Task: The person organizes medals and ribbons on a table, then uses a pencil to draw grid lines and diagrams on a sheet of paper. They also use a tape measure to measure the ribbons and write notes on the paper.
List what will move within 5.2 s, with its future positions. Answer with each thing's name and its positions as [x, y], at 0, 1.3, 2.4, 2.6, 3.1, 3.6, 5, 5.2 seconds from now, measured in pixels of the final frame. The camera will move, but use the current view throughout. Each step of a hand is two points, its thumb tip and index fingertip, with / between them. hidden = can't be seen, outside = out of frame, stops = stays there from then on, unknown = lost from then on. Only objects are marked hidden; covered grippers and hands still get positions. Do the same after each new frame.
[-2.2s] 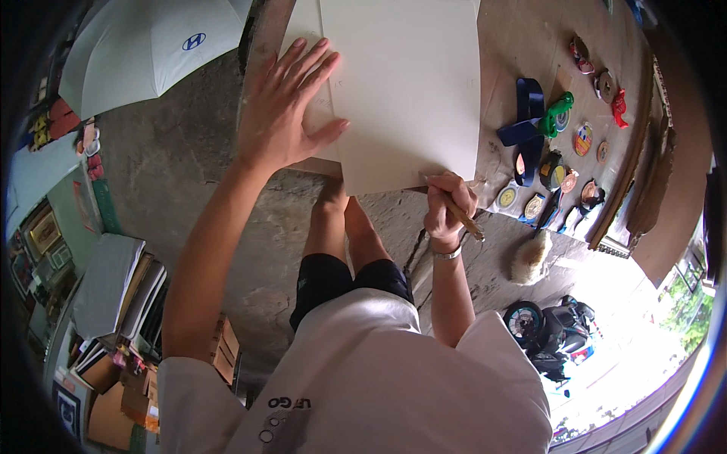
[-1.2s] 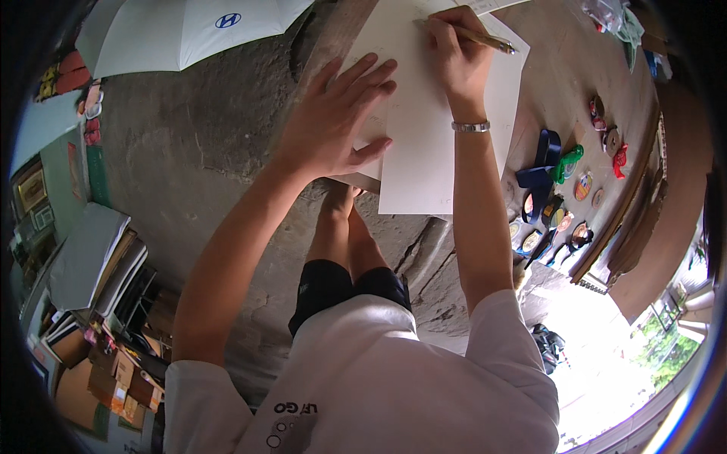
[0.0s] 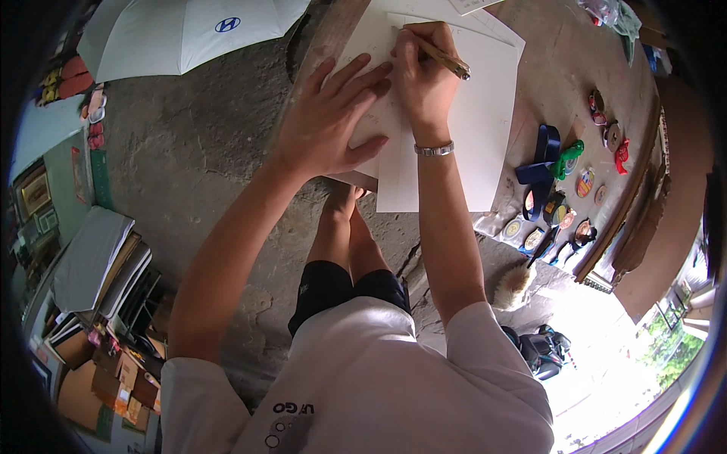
wooden-colored pencil with metal tip: [434, 52] [549, 70] [404, 235] [396, 234] [513, 246] [479, 213] [438, 207] [404, 215]
right hand: [402, 35]/[407, 35] [527, 53]/[522, 52] [386, 210]/[396, 203] [376, 211]/[386, 203] [508, 217]/[507, 213] [468, 191]/[475, 181] [414, 188]/[418, 180] [387, 189]/[395, 181]

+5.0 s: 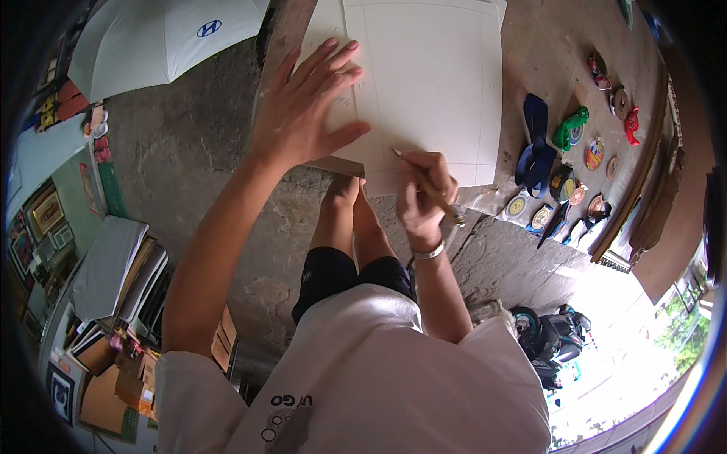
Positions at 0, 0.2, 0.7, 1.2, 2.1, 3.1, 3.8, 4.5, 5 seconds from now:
wooden-colored pencil with metal tip: [428, 187] [392, 198] [390, 198] [438, 197] [385, 189] [468, 174] [450, 174] [449, 171] [452, 180]
left hand: [365, 124]/[360, 69] [366, 123]/[357, 72] [365, 122]/[353, 76] [358, 122]/[357, 75] [358, 115]/[357, 75] [353, 116]/[355, 76] [363, 115]/[360, 63] stops
right hand: [401, 168]/[404, 160] [372, 172]/[377, 163] [369, 170]/[374, 162] [426, 160]/[430, 157] [362, 165]/[369, 154] [447, 148]/[449, 145] [428, 155]/[423, 150] [421, 153]/[421, 149] [422, 168]/[423, 167]

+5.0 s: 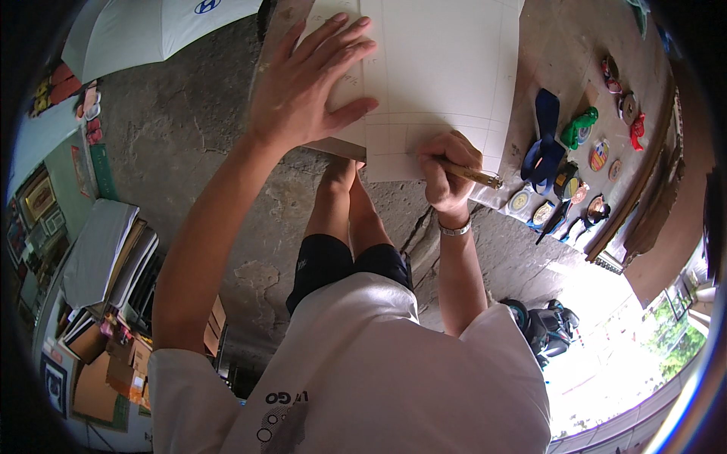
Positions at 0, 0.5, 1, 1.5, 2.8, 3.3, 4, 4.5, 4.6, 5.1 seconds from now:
wooden-colored pencil with metal tip: [459, 170] [457, 164] [480, 163] [476, 161] [489, 172] [498, 158] [497, 161] [496, 162] [495, 167] [497, 161]
right hand: [428, 156]/[430, 155] [428, 141]/[430, 140] [451, 142]/[449, 139] [451, 138]/[451, 138] [461, 152]/[457, 148] [477, 139]/[473, 137] [474, 139]/[472, 136] [471, 142]/[469, 141] [469, 149]/[467, 147] [475, 137]/[472, 137]

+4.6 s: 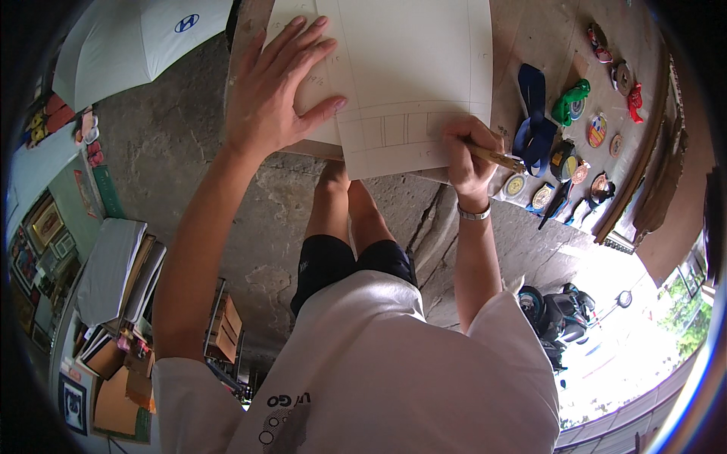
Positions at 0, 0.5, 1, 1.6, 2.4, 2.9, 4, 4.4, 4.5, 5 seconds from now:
wooden-colored pencil with metal tip: [482, 152] [482, 145] [496, 150] [501, 142] [504, 147] [503, 150] [470, 215] [457, 193] [458, 195] [434, 167]
right hand: [453, 136]/[450, 134] [456, 123]/[453, 122] [467, 134]/[462, 132] [474, 125]/[469, 121] [474, 131]/[469, 128] [471, 132]/[467, 128] [465, 187]/[470, 171] [449, 174]/[457, 165] [452, 175]/[459, 166] [409, 143]/[405, 139]

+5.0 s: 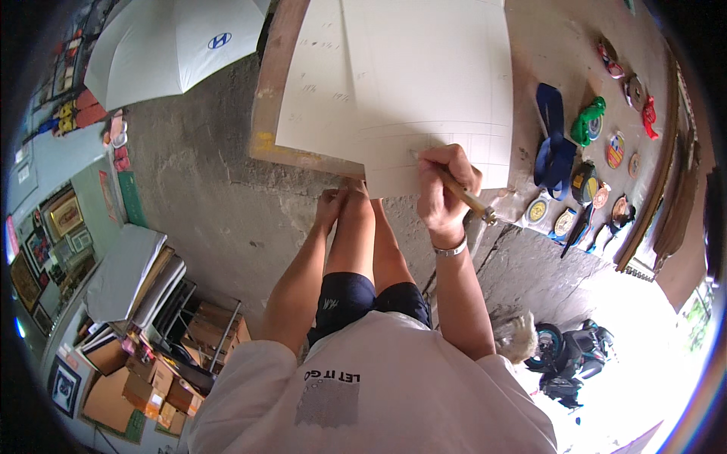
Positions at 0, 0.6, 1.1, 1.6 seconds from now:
wooden-colored pencil with metal tip: [457, 188] [468, 188] [482, 185] [499, 188]
right hand: [432, 164]/[428, 160] [440, 161]/[436, 160] [453, 161]/[448, 160] [476, 163]/[471, 162]

